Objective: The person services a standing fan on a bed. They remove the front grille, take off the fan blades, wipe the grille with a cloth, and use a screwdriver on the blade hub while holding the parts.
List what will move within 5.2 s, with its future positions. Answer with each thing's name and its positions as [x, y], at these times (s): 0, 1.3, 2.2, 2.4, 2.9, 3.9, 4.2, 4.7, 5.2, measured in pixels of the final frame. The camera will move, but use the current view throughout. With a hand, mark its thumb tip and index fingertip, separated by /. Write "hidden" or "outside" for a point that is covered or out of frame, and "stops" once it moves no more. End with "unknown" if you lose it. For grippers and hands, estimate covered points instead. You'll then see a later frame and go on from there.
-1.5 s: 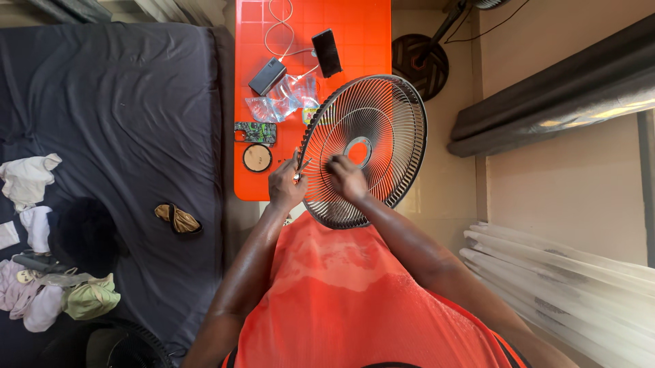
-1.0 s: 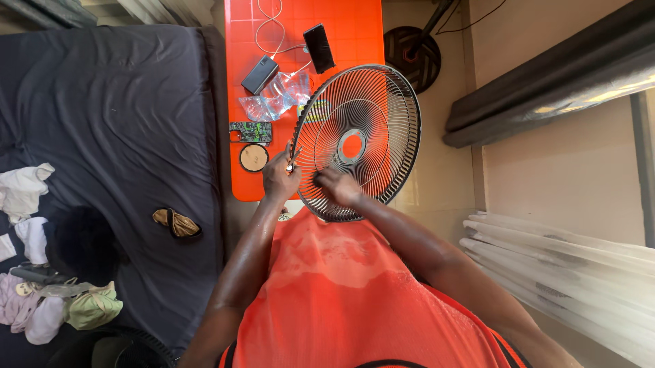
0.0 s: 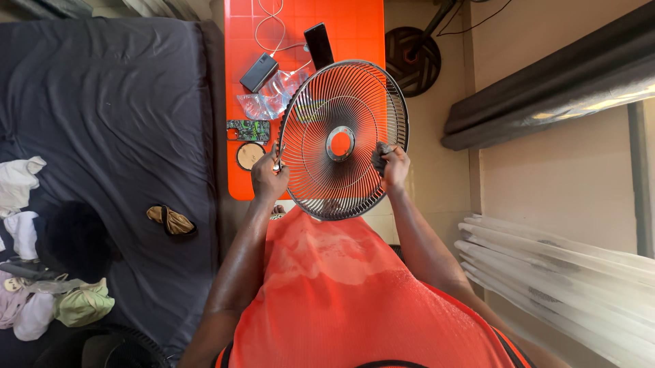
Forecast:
small dark cloth: [380, 157] [441, 106] [389, 136] [381, 138] [381, 141] [368, 147] [374, 149] [377, 149] [378, 153]
screwdriver with red and white handle: [277, 162] [278, 162] [276, 165] [276, 165] [278, 164] [294, 170] [286, 170] [344, 153] [350, 158]
left hand: [284, 164]/[278, 160] [285, 166]/[278, 166] [283, 168]/[276, 160] [284, 168]/[277, 160] [286, 167]/[274, 150] [308, 178]/[298, 175] [304, 169]/[288, 168] [365, 165]/[359, 157] [364, 154]/[364, 147]
right hand: [384, 151]/[383, 148] [431, 85]/[445, 99] [392, 113]/[383, 102] [381, 123]/[372, 112] [395, 117]/[377, 95] [383, 130]/[370, 107] [392, 135]/[374, 111] [395, 134]/[375, 107] [398, 137]/[378, 110]

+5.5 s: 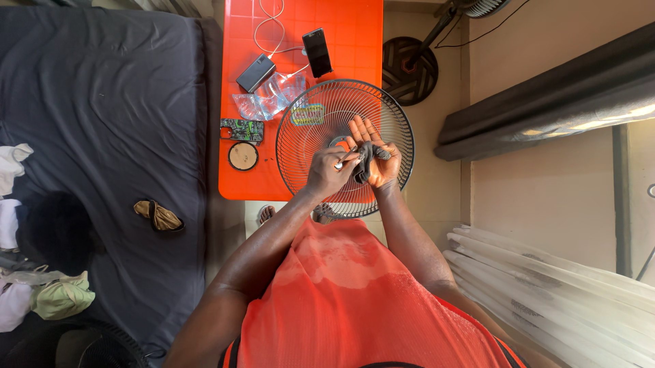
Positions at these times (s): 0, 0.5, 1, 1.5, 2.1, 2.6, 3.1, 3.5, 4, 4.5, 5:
black wire fan grille: [345, 148] [345, 148] [345, 148] [345, 148] [345, 148] [349, 150] [346, 149] [312, 139] [254, 153] [245, 171] [150, 246]
small dark cloth: [366, 159] [357, 159] [352, 159] [358, 165] [355, 165] [366, 180] [402, 180] [414, 161] [375, 154] [341, 175] [341, 175]
screwdriver with red and white handle: [343, 160] [316, 156] [287, 162] [265, 174] [266, 179] [293, 180] [281, 177] [233, 198] [198, 242] [200, 253] [157, 347]
left hand: [358, 161]/[358, 154] [334, 157]/[332, 156] [309, 159]/[308, 159] [279, 171]/[278, 174] [279, 179]/[273, 175] [314, 178]/[293, 183] [295, 172]/[292, 172] [253, 190]/[247, 186] [221, 229]/[210, 224] [222, 237]/[215, 232] [164, 317]/[175, 329]
right hand: [386, 146]/[365, 117] [382, 149]/[364, 122] [379, 146]/[364, 122] [389, 150]/[376, 129] [387, 151]/[380, 139] [381, 161]/[376, 162] [420, 164]/[417, 165] [435, 147]/[431, 149] [393, 128]/[391, 133] [355, 131]/[341, 135] [263, 142]/[255, 159]

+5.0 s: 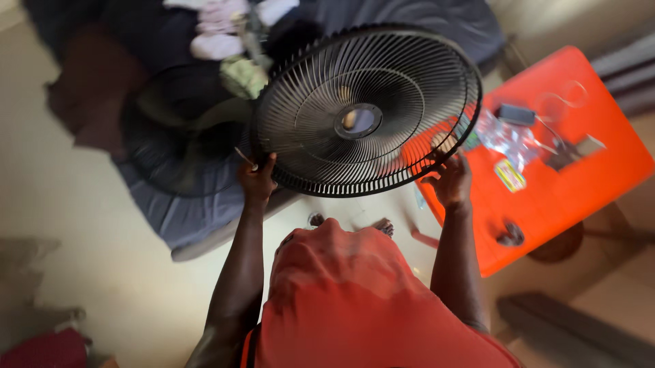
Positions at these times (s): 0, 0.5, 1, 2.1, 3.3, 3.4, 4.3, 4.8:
black wire fan grille: [363, 114] [306, 112] [349, 156] [312, 115] [399, 161] [416, 184] [513, 245] [623, 238]
screwdriver with red and white handle: [250, 163] [222, 205] [247, 215] [198, 158] [291, 117] [313, 125] [417, 166] [433, 171]
left hand: [275, 154]/[268, 168] [241, 191]/[237, 207] [262, 198]/[257, 188] [215, 136]/[215, 127] [314, 118]/[317, 109] [333, 132]/[340, 124] [430, 179]/[438, 175] [445, 199]/[438, 192]
right hand: [462, 149]/[433, 150] [419, 100]/[384, 111] [423, 106]/[395, 106] [379, 74]/[372, 88] [479, 221]/[467, 221] [488, 250]/[475, 252] [535, 314]/[526, 308] [633, 311]/[644, 306]

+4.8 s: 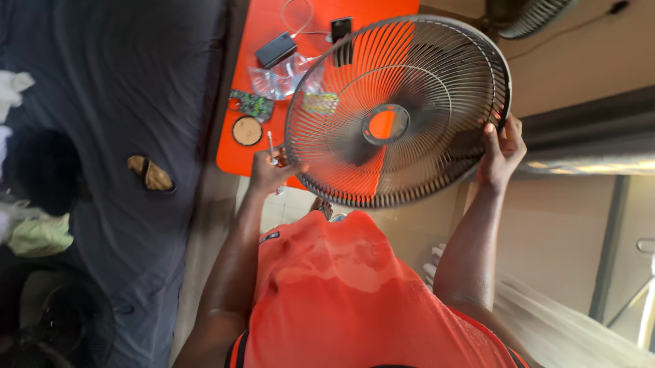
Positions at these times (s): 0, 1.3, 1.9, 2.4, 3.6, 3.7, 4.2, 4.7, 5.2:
black wire fan grille: [394, 117] [344, 149] stops
screwdriver with red and white handle: [272, 154] [251, 173] [252, 165] [251, 167] [254, 171] [253, 171] [254, 171] [245, 169] [235, 169]
left hand: [301, 166]/[295, 163] [260, 155]/[260, 160] [258, 154]/[258, 157] [261, 158]/[259, 161] [266, 165]/[264, 168] [266, 165]/[264, 168] [266, 166]/[265, 169] [256, 156]/[256, 162] [247, 155]/[247, 160]
right hand: [489, 124]/[495, 110] [414, 186]/[411, 189] [425, 196]/[441, 198] [310, 159]/[311, 155] [271, 159]/[271, 157] [271, 158]/[270, 157] [271, 156]/[275, 155] [299, 137]/[297, 136] [295, 143]/[285, 148]

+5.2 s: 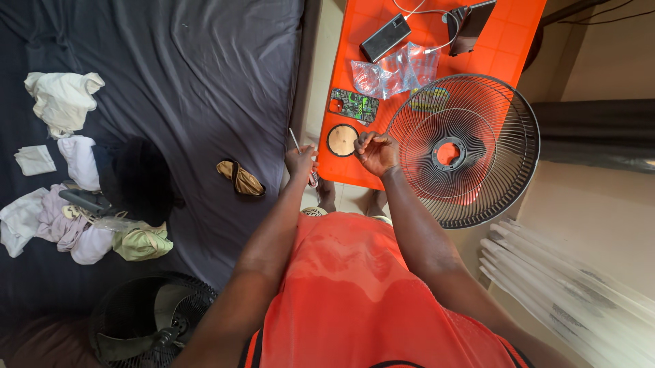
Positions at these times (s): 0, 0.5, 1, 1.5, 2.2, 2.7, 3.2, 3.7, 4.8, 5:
black wire fan grille: [456, 152] [456, 152] [456, 152] [456, 152] [450, 149] [516, 150] [545, 159] [456, 151] [425, 141] [430, 146]
screwdriver with red and white handle: [302, 156] [312, 155] [316, 153] [305, 146] [311, 156] [329, 145] [373, 131] [353, 140] [363, 148] [368, 149]
round black-rimmed grille cap: [343, 140] [343, 140] [343, 140] [343, 140] [347, 147] [367, 140] [409, 132] [396, 142] [416, 153] [416, 156]
left hand: [315, 142]/[313, 146] [327, 144]/[322, 147] [326, 146]/[323, 148] [320, 138]/[313, 132] [315, 139]/[315, 139] [331, 123]/[336, 129] [378, 111]/[386, 112] [363, 121]/[367, 126] [377, 135]/[374, 136] [380, 136]/[377, 139]
right hand: [377, 135]/[369, 142] [344, 142]/[344, 137] [351, 130]/[348, 134] [409, 157]/[410, 153] [357, 171]/[362, 166] [456, 172]/[460, 162] [597, 223]/[600, 210] [513, 185]/[510, 182] [468, 170]/[463, 168] [462, 165]/[461, 164]

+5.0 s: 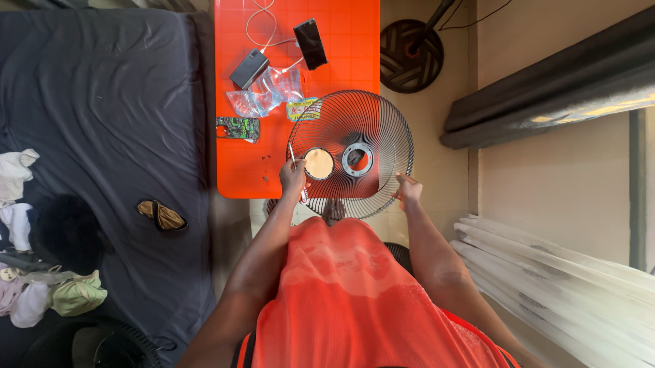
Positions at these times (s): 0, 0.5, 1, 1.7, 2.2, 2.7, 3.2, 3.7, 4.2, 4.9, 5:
screwdriver with red and white handle: [298, 172] [310, 165] [314, 163] [316, 168] [320, 168] stops
round black-rimmed grille cap: [318, 164] [329, 165] [359, 152] [365, 166] [358, 173] [363, 159] [363, 160] [365, 161] [366, 160] [378, 160] [376, 161]
left hand: [305, 158]/[305, 162] [315, 156]/[315, 165] [331, 159]/[318, 167] [333, 174]/[318, 168] [335, 176]/[322, 169] stops
right hand: [395, 169]/[398, 170] [336, 184]/[341, 165] [370, 154]/[366, 159] [372, 170]/[373, 177] [367, 178]/[369, 183] [368, 167]/[364, 169] [364, 167]/[357, 174] [361, 167]/[382, 175] [353, 173]/[389, 152] [384, 166]/[381, 161] [381, 168]/[380, 159]

